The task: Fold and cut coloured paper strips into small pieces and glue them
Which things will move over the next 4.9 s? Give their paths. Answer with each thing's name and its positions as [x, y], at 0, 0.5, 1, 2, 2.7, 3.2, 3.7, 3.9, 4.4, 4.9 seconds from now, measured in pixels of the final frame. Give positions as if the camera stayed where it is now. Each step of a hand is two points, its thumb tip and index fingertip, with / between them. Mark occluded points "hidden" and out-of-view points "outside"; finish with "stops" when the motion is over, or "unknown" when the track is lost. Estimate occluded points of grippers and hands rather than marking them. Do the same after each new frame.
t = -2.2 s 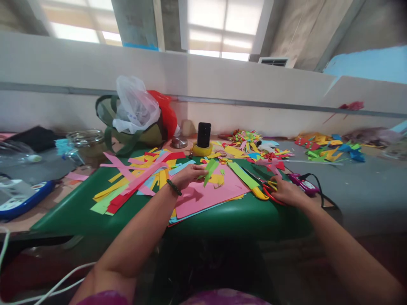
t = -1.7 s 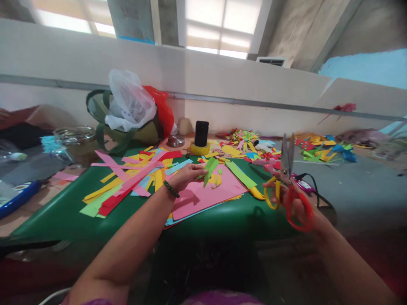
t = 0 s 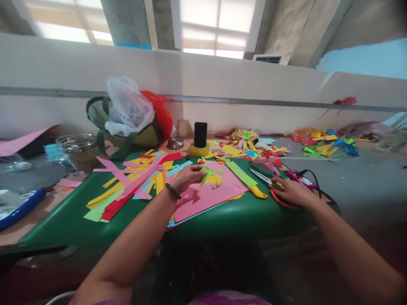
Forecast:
short folded green paper strip: [207, 175] [212, 170] [216, 164] [216, 164] [216, 164] [216, 164] [216, 164] [216, 164] [216, 164] [217, 176]
left hand: [210, 175]/[205, 171] [216, 179]/[210, 156] [189, 156]/[184, 152] [205, 162]/[201, 168] [200, 179]/[206, 179] [201, 183]/[205, 182] [202, 184]/[205, 184] [202, 184]/[205, 183] [205, 187]/[206, 188] [206, 189]/[208, 192]
right hand: [273, 188]/[271, 181] [211, 174]/[207, 165] [222, 160]/[220, 156] [215, 161]/[214, 155] [219, 184]/[206, 183] [289, 251]/[289, 249] [215, 170]/[216, 173] [218, 172]/[218, 173] [295, 244]/[283, 236] [216, 177]/[215, 178]

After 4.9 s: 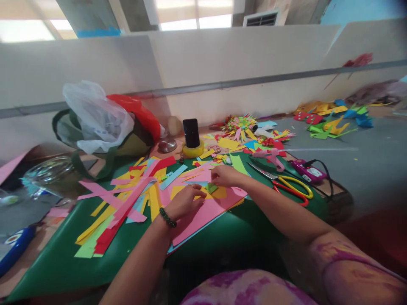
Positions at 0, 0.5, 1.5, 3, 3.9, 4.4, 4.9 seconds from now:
short folded green paper strip: [212, 187] [210, 182] [205, 169] hidden hidden hidden hidden
pink paper strip: hidden hidden hidden [149, 172] [143, 179] [159, 165] [207, 181]
left hand: [203, 199]/[207, 200] [204, 199]/[206, 197] [207, 177]/[207, 171] [194, 188]/[193, 180] [143, 173]/[140, 170] [157, 163]/[159, 167] [213, 182]/[209, 183]
right hand: [213, 182]/[213, 182] [209, 179]/[213, 179] [207, 174]/[207, 164] [214, 183]/[212, 178] [213, 176]/[212, 175] [207, 173]/[205, 174] [211, 162]/[206, 163]

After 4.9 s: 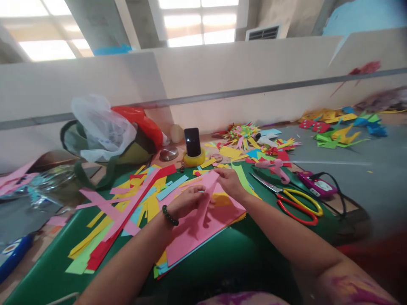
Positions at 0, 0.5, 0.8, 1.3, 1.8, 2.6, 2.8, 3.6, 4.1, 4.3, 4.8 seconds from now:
pink paper strip: [207, 193] [199, 196] [204, 190] [190, 177] [189, 182] [202, 230] [193, 225] [199, 207] [198, 206] [199, 206] [209, 185]
left hand: [212, 196]/[208, 197] [198, 178]/[207, 195] [207, 195]/[210, 185] [197, 181]/[195, 176] [198, 180]/[197, 177] [201, 190]/[211, 199] [215, 205]/[213, 214] [211, 192]/[211, 205] [211, 190]/[211, 205] [211, 190]/[212, 205] [208, 192]/[201, 202]
right hand: [210, 174]/[206, 174] [208, 184]/[201, 179] [211, 183]/[203, 174] [194, 196]/[203, 191] [198, 203]/[203, 191] [215, 209]/[213, 200] [210, 203]/[210, 195] [206, 188]/[208, 182] [207, 187]/[206, 179] [206, 186]/[206, 178] [214, 174]/[216, 167]

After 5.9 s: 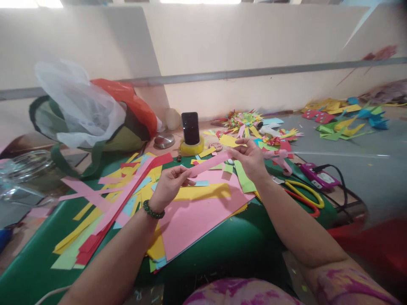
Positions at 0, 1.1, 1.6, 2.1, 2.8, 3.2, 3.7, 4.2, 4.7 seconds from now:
pink paper strip: [209, 164] [196, 176] [192, 186] [195, 184] [203, 185] [203, 192] [199, 208] [196, 201] [200, 197]
yellow-handled knife: hidden [263, 193] [263, 193] [253, 188] [250, 214] [246, 209] [234, 206] [251, 188] [263, 199]
wide light green paper strip: [244, 177] [244, 177] [244, 177] [242, 174] [219, 173] stops
right hand: [226, 149]/[236, 144] [194, 189]/[195, 180] [274, 188]/[270, 189] [253, 197]/[258, 191] [261, 227]/[250, 215] [255, 222]/[244, 207] [243, 217]/[236, 203] [253, 193]/[257, 191] [208, 183]/[211, 180]

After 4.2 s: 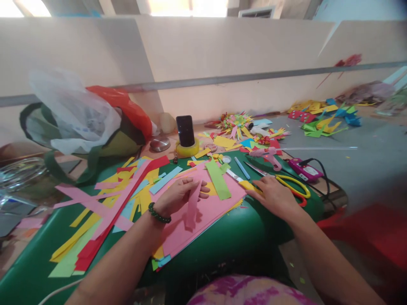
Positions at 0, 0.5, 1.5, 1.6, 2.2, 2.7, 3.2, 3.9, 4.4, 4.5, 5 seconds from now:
pink paper strip: [194, 198] [198, 194] [206, 201] [208, 200] [207, 200] [207, 200] [206, 201] [206, 182] [206, 183] [214, 188] [207, 190]
yellow-handled knife: [245, 184] [255, 191] [255, 191] [255, 191] [255, 191] [255, 191] [255, 191] [255, 191] [255, 191] [255, 191] [247, 185]
left hand: [203, 180]/[205, 186] [209, 186]/[206, 194] [213, 195]/[213, 203] [215, 196]/[215, 204] [215, 194]/[211, 202] [215, 195]/[211, 201] [213, 196]/[210, 203] [211, 185]/[206, 192] [215, 191]/[207, 200] [217, 196]/[212, 204] [213, 198]/[207, 203]
right hand: [248, 188]/[251, 187] [205, 181]/[208, 178] [210, 188]/[211, 175] [210, 188]/[212, 174] [210, 191]/[213, 180] [209, 191]/[213, 180] [211, 193]/[210, 182] [213, 186]/[220, 179] [210, 191]/[218, 176] [206, 194]/[215, 172] [242, 189]/[247, 184]

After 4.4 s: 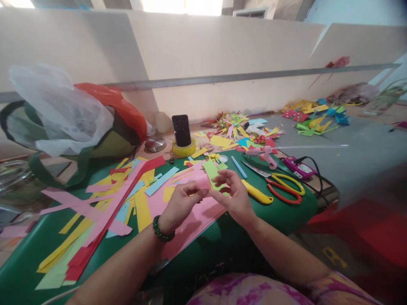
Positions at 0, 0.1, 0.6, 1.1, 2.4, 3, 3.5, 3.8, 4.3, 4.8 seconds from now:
pink paper strip: [203, 183] [211, 188] [204, 190] [201, 189] [180, 190] [181, 185] [179, 181] [172, 176] [191, 186] [203, 187]
yellow-handled knife: [252, 190] [252, 190] [244, 184] [247, 197] [247, 184] [256, 187] stops
left hand: [212, 191]/[204, 200] [215, 196]/[210, 205] [210, 199]/[204, 203] [207, 197]/[201, 201] [163, 202]/[158, 202] [177, 194]/[176, 197] [179, 191]/[178, 193] [187, 174]/[185, 181] [195, 172]/[205, 175] [204, 183]/[206, 184]
right hand: [207, 192]/[215, 176] [204, 195]/[212, 172] [239, 188]/[244, 183] [257, 203]/[250, 193] [242, 190]/[240, 183] [198, 230]/[196, 226] [197, 231]/[195, 225] [198, 215]/[188, 211] [195, 205]/[190, 208] [206, 188]/[211, 194]

